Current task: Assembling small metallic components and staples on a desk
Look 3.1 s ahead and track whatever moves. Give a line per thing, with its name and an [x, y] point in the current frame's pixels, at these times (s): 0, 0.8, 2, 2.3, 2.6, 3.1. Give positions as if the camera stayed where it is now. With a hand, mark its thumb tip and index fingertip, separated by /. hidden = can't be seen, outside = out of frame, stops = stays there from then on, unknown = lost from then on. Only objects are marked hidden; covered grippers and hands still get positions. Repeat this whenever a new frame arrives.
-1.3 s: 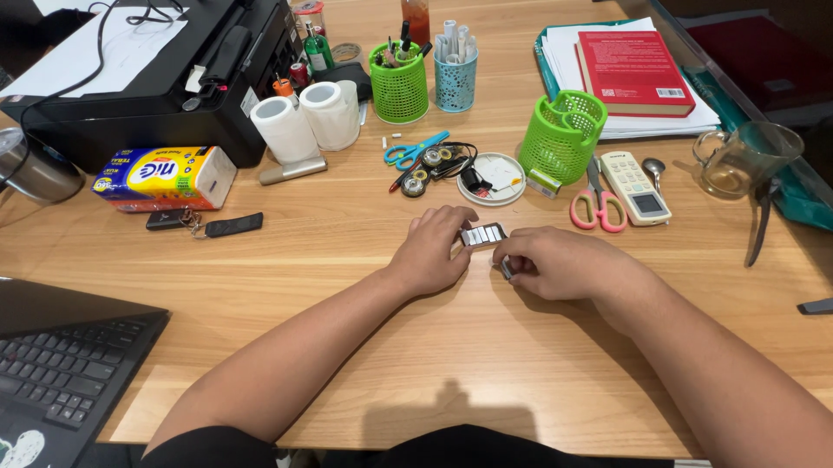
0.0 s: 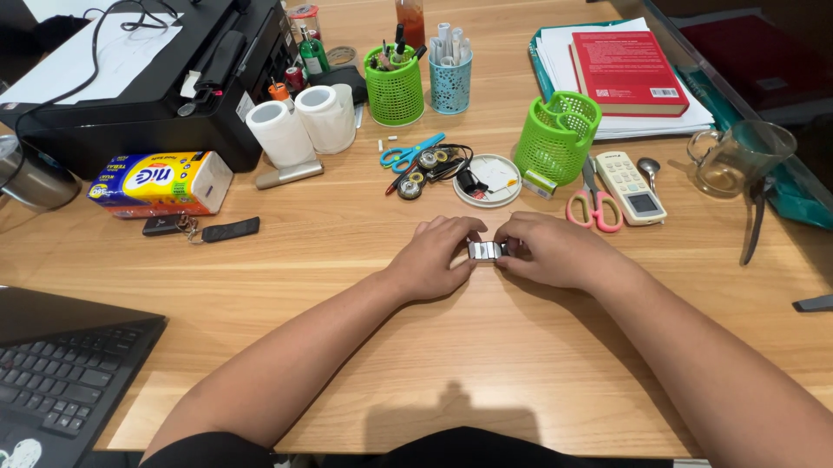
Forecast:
green and white staple box sleeve: [539, 185] [539, 185] [539, 185] [532, 201] [537, 226] [520, 238]
left hand: [471, 265]/[484, 229] [472, 264]/[485, 229] [471, 263]/[470, 250] stops
right hand: [502, 265]/[500, 244] [510, 263]/[510, 249] [545, 217]/[539, 194] [546, 221]/[548, 210] [545, 231]/[533, 213] [525, 240]/[508, 223]

